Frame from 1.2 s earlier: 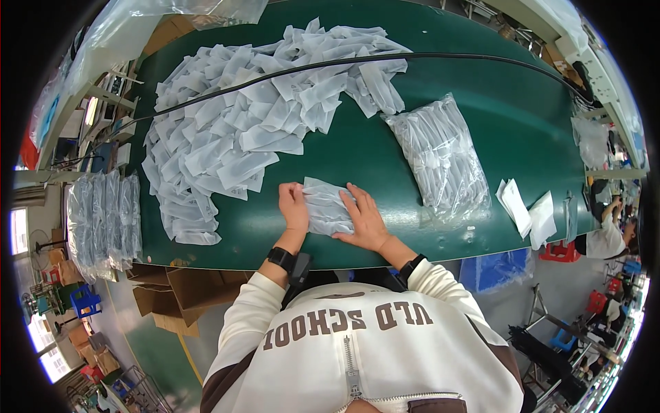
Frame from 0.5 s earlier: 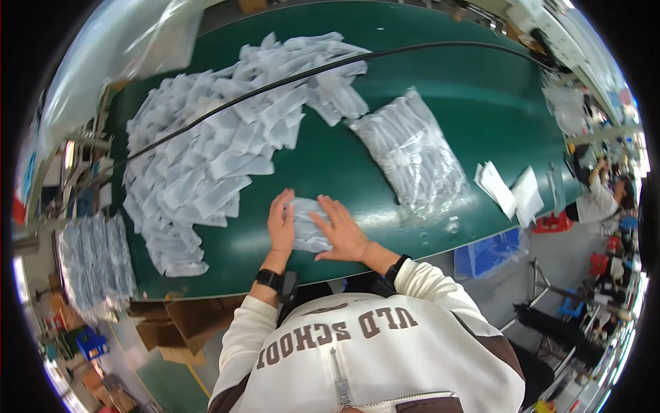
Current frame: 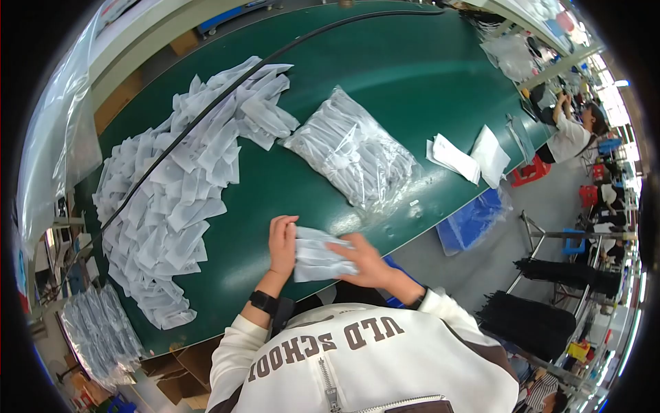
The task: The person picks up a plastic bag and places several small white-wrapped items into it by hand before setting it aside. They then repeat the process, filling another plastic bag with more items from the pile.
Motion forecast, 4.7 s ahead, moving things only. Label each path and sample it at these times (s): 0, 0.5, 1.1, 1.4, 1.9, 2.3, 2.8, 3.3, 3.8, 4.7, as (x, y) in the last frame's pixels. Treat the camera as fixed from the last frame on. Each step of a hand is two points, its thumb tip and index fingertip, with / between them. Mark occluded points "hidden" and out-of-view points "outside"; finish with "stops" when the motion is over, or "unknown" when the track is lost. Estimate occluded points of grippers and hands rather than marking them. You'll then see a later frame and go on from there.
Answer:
stack of white-wrapped packets: (323, 255) (412, 212) (379, 166) (381, 153) stops
white-wrapped packet: hidden hidden hidden hidden (192, 241) (210, 263) (235, 289) (243, 279) (258, 279) (271, 271)
white-wrapped packet: hidden hidden hidden hidden hidden (175, 270) (202, 261) (244, 240) (244, 240) (247, 263)
white-wrapped packet: hidden hidden hidden hidden hidden (187, 255) (211, 242) (258, 225) (258, 225) (247, 243)
left hand: (292, 226)/(296, 222) (387, 199)/(384, 195) (383, 194)/(380, 192) (397, 195)/(394, 192) (207, 241)/(192, 228) (253, 259)/(249, 244) (238, 299)/(228, 286) (241, 283)/(233, 278) (256, 285)/(250, 275) (267, 276)/(264, 264)
right hand: (343, 275)/(333, 243) (414, 237)/(430, 211) (370, 177)/(393, 146) (383, 172)/(401, 156) (395, 187)/(396, 174) (221, 246)/(210, 241) (228, 260)/(208, 259) (260, 278)/(249, 267) (264, 267)/(261, 256) (271, 242)/(271, 233)

